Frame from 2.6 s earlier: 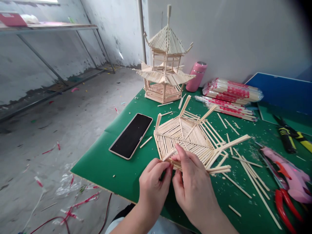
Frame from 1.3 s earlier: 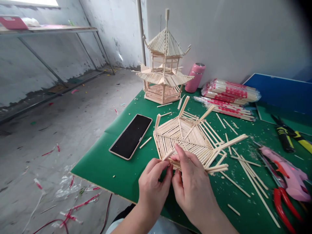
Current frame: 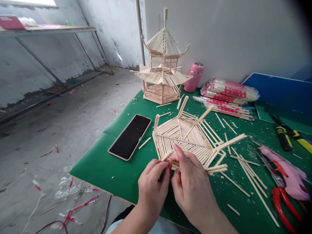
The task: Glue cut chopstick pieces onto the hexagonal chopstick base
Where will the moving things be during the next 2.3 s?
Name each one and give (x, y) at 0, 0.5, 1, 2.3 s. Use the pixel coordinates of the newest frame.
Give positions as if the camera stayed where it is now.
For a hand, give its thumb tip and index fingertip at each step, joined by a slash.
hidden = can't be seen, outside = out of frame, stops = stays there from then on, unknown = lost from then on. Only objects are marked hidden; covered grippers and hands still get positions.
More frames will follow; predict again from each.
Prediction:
left hand: (158, 168)/(161, 167) (158, 169)/(160, 168) (158, 168)/(161, 169) (163, 179)/(164, 181)
right hand: (170, 172)/(163, 146) (170, 172)/(164, 146) (170, 172)/(163, 146) (199, 206)/(195, 190)

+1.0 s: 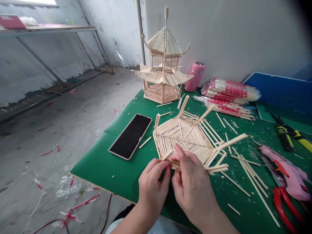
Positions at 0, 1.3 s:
left hand: (159, 168)/(161, 168) (163, 179)/(165, 181)
right hand: (170, 171)/(163, 145) (199, 206)/(195, 190)

